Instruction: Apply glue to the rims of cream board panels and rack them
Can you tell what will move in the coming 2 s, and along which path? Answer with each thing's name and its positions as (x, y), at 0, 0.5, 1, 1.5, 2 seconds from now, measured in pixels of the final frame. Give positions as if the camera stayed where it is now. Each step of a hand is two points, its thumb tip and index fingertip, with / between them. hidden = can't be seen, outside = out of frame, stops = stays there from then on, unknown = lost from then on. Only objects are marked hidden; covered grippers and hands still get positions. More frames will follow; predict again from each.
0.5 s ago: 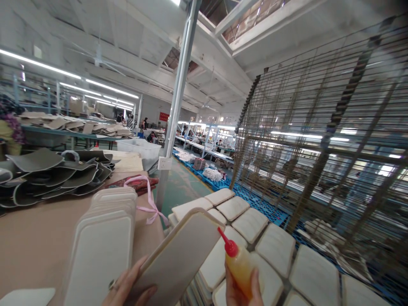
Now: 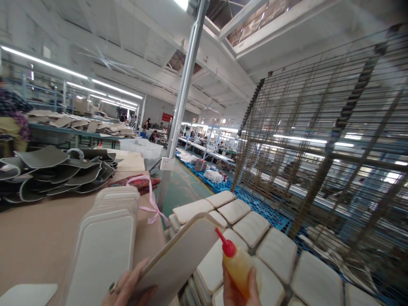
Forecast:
glue squeeze bottle with red nozzle: (238, 265) (245, 268) (225, 277) (231, 239) (230, 242)
cream board panel: hidden (173, 265) (168, 271) (170, 276) (170, 280)
right hand: (253, 264)/(243, 260) (256, 269)/(257, 269) (235, 269)/(243, 264) (231, 248)/(243, 238) (232, 250)/(243, 237)

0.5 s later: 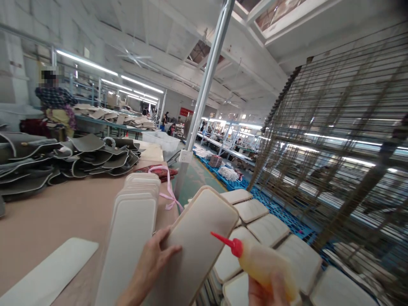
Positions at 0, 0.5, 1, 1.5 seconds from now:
glue squeeze bottle with red nozzle: (263, 264) (240, 268) (249, 234) (248, 237)
cream board panel: (191, 247) (187, 250) (189, 255) (189, 258)
left hand: (177, 245)/(177, 230) (183, 237)/(187, 232) (183, 239)/(189, 235) (182, 239)/(191, 233)
right hand: (276, 267)/(275, 268) (253, 262)/(260, 260) (250, 242)/(262, 235) (251, 244)/(262, 235)

